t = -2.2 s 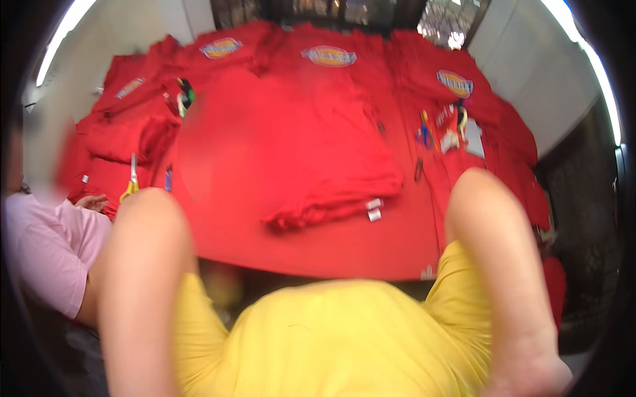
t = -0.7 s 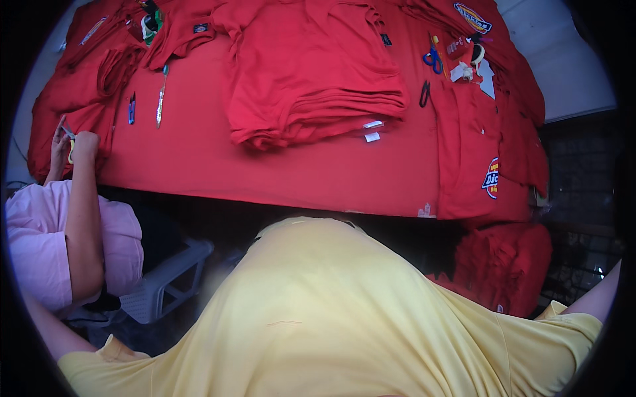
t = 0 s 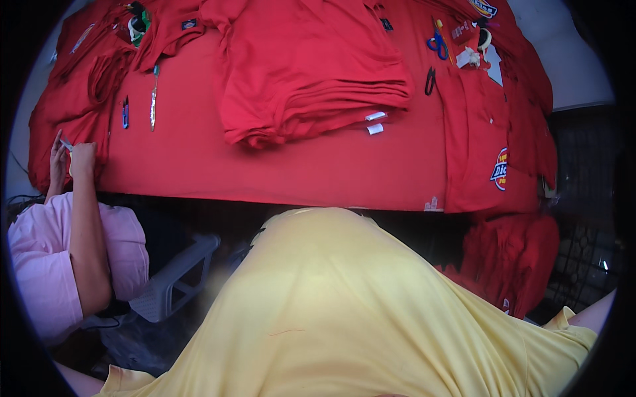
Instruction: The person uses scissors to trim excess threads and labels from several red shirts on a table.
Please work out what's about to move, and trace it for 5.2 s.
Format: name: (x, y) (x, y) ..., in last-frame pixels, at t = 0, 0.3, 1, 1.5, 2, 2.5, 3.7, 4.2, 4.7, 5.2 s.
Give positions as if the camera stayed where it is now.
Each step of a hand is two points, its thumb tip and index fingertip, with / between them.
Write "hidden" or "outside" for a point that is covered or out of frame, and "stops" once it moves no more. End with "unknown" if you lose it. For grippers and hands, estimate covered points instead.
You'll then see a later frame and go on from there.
stack of red shirts: (310, 69) (310, 69) (311, 53) (312, 52) (325, 51) (322, 63) (304, 15) (398, 68) (289, 3) (304, 44)
left hand: (155, 175)/(153, 164) (133, 175)/(131, 161) (299, 119)/(296, 76) (361, 59)/(361, 42) (378, 71)/(359, 36) (307, 12)/(287, 14) (250, 29)/(261, 22) (289, 92)/(287, 87) (210, 56)/(204, 52) (259, 123)/(259, 116)
right hand: (418, 147)/(411, 131) (477, 153)/(461, 124) (395, 81)/(412, 87) (394, 104)/(397, 86) (411, 66)/(412, 65) (404, 103)/(403, 93) outside (568, 63)/(562, 43) outside (432, 7)/(448, 8)

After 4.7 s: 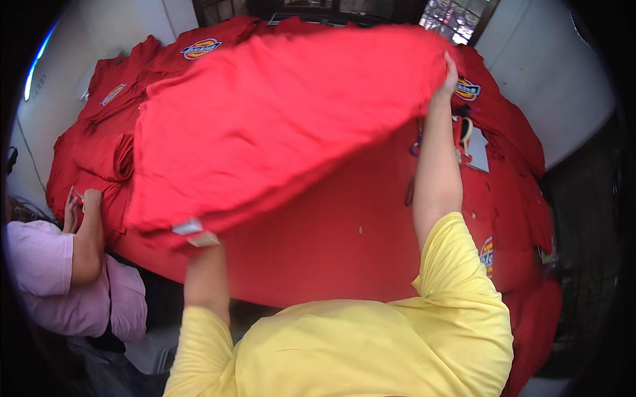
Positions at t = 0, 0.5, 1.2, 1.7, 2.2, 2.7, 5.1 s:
stack of red shirts: (283, 124) (294, 163) (291, 283) stops
red shirt with black label: (192, 119) (192, 119) (198, 100) (170, 60) (236, 81) (286, 198) (263, 202)
left hand: (218, 166)/(214, 159) (254, 236)/(257, 228) (184, 87)/(168, 82) (146, 6)/outside (137, 38)/(145, 25) (213, 238)/(214, 230) (156, 222)/(154, 215)
right hand: (446, 53)/(436, 45) (416, 108)/(431, 105) (271, 211)/(271, 182) (288, 130)/(284, 126) outside (380, 263)/(383, 252) (405, 249)/(405, 239)

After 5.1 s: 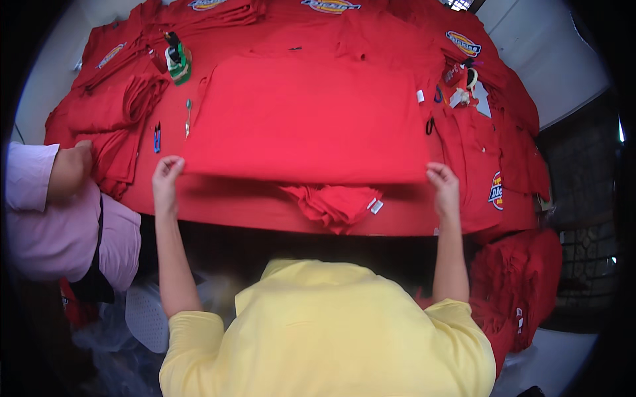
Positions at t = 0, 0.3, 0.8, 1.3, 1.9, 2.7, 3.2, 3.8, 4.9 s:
red shirt with black label: (306, 119) (300, 131) (303, 129) (294, 131) (307, 140) (300, 119) (293, 118) (289, 112) (307, 140)
left hand: (176, 159)/(173, 153) (190, 194)/(185, 188) (254, 125)/(252, 120) (200, 229)/(192, 232) (223, 64)/(215, 58) (246, 105)/(241, 84) (213, 196)/(206, 174) (163, 160)/(159, 153) (243, 141)/(235, 122)
right hand: (432, 168)/(431, 160) (422, 196)/(422, 191) (364, 147)/(374, 125) (297, 91)/(294, 84) (405, 101)/(408, 103) (357, 112)/(361, 108) (398, 150)/(402, 147) (460, 138)/(456, 137) (366, 142)/(374, 127)

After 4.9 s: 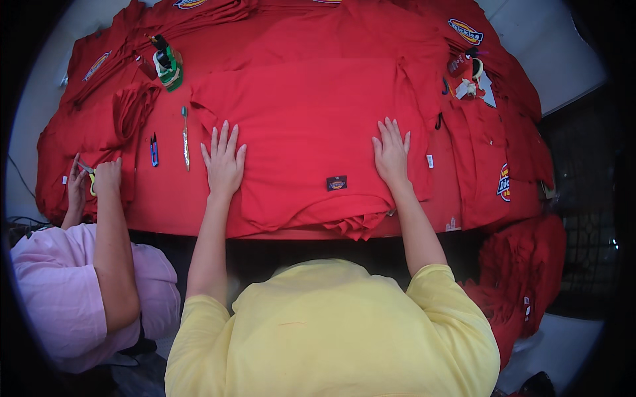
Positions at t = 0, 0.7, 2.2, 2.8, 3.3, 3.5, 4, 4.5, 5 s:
red shirt with black label: (313, 139) (306, 139) (319, 127) (316, 133) (314, 107) (316, 96) (305, 92) (321, 67) (275, 162)
right hand: (375, 138)/(382, 123) (325, 154)/(324, 148) (373, 92)/(380, 79) (374, 89)/(380, 79) (369, 62)/(346, 63) (335, 72)/(301, 79) (351, 57)/(331, 60) (404, 15)/(352, 9) (323, 93)/(300, 107)

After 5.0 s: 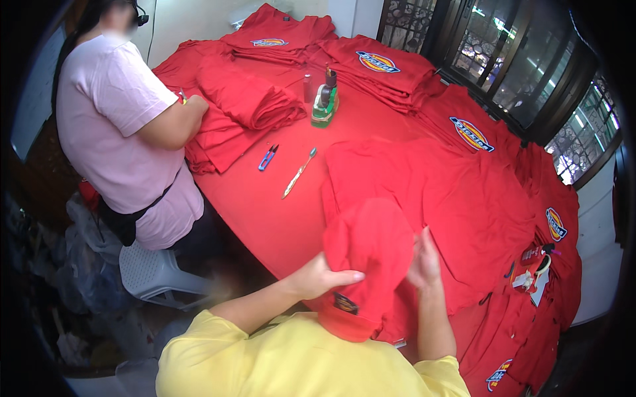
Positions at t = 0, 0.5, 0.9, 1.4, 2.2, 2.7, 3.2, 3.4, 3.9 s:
red shirt with black label: (366, 263) (265, 110) (230, 38) (215, 85) (209, 97) (212, 88) (223, 72) (196, 27) (233, 26)
left hand: (360, 277)/(365, 246) (252, 97)/(258, 97) (222, 15)/(226, 18) (207, 51)/(211, 58) (196, 69)/(197, 71) (212, 58)/(209, 59) (212, 51)/(202, 56) (204, 47)/(196, 47) (335, 204)/(313, 197)
right hand: (422, 228)/(399, 227) (399, 253)/(387, 249) (397, 252)/(385, 249) (395, 251)/(382, 247) (413, 327)/(415, 329) (418, 337)/(417, 334) (486, 299)/(492, 299) (484, 303)/(485, 307) (514, 265)/(514, 264)

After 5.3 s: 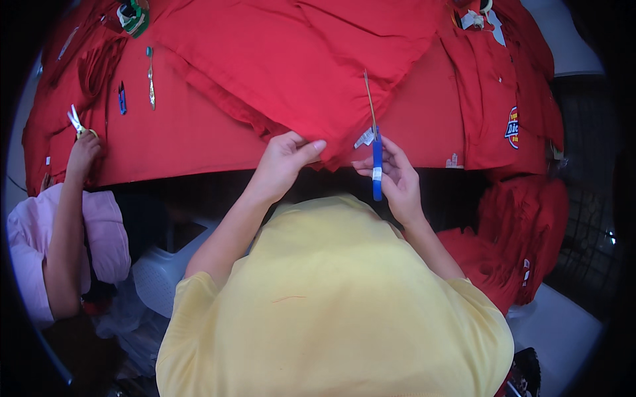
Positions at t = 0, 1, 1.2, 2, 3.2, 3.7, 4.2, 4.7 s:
blue-handled scissors: (376, 144) (347, 150) (347, 150) (351, 157) (345, 154) (337, 145) (338, 106) (362, 141)
red shirt with white tag: (313, 65) (311, 32) (311, 34) (315, 30) (312, 32) (306, 36) (303, 47) (310, 59)
left hand: (314, 136)/(321, 127) (296, 117)/(294, 98) (297, 119)/(296, 99) (305, 127)/(304, 109) (311, 136)/(304, 102) (303, 126)/(300, 102) (309, 141)/(308, 127) (261, 96)/(266, 90)
right hand: (372, 171)/(374, 138) (363, 182)/(367, 143) (360, 185)/(364, 144) (359, 188)/(362, 149) (356, 180)/(350, 145) (351, 173)/(343, 138) (336, 146)/(343, 107) (366, 174)/(362, 137)

